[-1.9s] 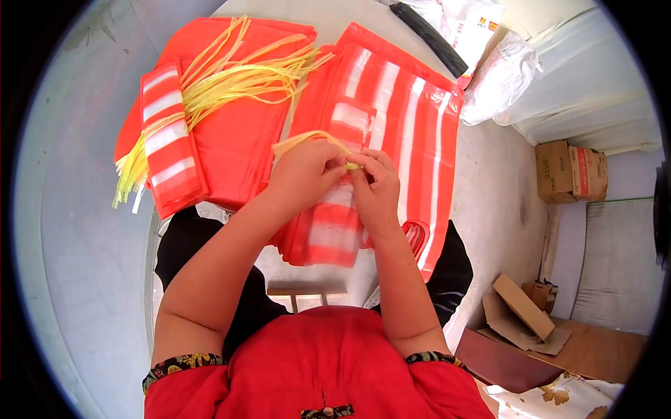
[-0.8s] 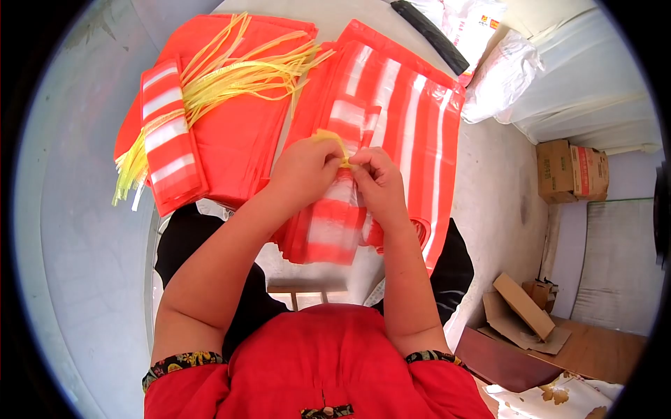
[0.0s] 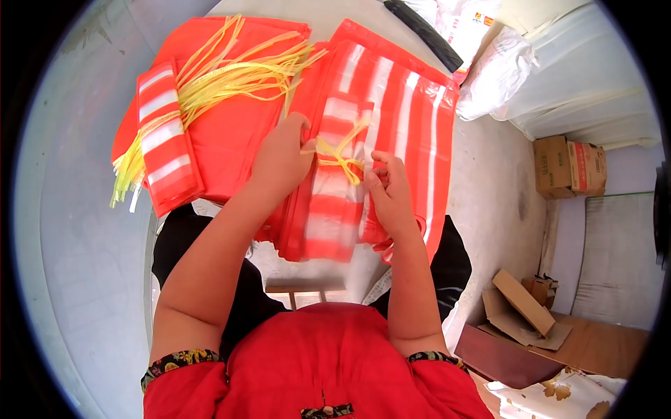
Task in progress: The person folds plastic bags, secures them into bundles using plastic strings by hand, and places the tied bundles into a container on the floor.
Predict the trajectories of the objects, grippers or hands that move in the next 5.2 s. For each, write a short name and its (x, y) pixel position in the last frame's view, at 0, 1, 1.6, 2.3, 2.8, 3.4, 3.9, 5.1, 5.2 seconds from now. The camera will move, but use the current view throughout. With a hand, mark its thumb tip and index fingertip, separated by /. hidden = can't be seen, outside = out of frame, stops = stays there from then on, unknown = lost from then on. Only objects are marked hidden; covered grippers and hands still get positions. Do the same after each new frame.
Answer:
folded bundle of red and white striped bags: (338, 178) (338, 176) (329, 173) (321, 197) (317, 199) (304, 191) (308, 189) (341, 199) (344, 201)
yellow plastic string: (342, 161) (347, 153) (336, 148) (331, 189) (325, 191) (308, 163) (321, 167) (343, 178) (353, 184)
left hand: (311, 142)/(306, 141) (327, 170)/(331, 161) (323, 173)/(327, 159) (306, 194)/(309, 189) (302, 188)/(294, 195) (299, 176)/(290, 174) (295, 177)/(290, 177) (327, 176)/(328, 183) (333, 174)/(336, 182)
right hand: (368, 175)/(371, 156) (366, 156)/(387, 139) (355, 154)/(382, 131) (388, 137)/(396, 124) (370, 142)/(371, 144) (306, 182)/(309, 148) (314, 158)/(315, 130) (354, 210)/(362, 179) (360, 212)/(365, 181)

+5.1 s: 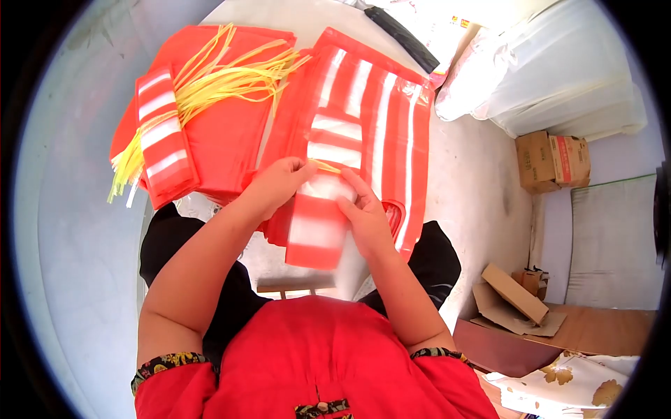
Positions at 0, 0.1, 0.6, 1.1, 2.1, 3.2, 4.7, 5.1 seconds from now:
folded bundle of red and white striped bags: (326, 186) (328, 188) (354, 197) (472, 277) (414, 312) (408, 311) hidden hidden
yellow plastic string: (327, 168) (336, 172) (352, 174) (476, 262) (413, 312) hidden hidden hidden
flat red and white striped plastic bag: (374, 126) (374, 126) (374, 126) (374, 126) (374, 126) (374, 126) (374, 126) (357, 135)
left hand: (312, 166)/(314, 173) (318, 164)/(321, 172) (334, 160)/(337, 167) (327, 157)/(329, 127) unknown
right hand: (338, 195)/(345, 168) (344, 195)/(347, 169) (364, 204)/(364, 178) (480, 276)/(481, 262) (407, 320)/(419, 313) (414, 292)/(423, 288) (379, 216)/(378, 199) (375, 201)/(372, 186)

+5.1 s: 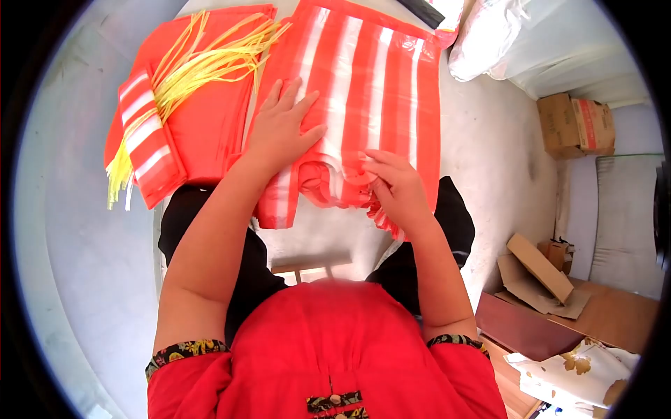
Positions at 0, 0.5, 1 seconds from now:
left hand: (318, 126)/(313, 91) (347, 158)/(351, 147) (290, 100)/(298, 94)
right hand: (373, 174)/(368, 157) (374, 164)/(369, 144) (362, 147)/(361, 139)

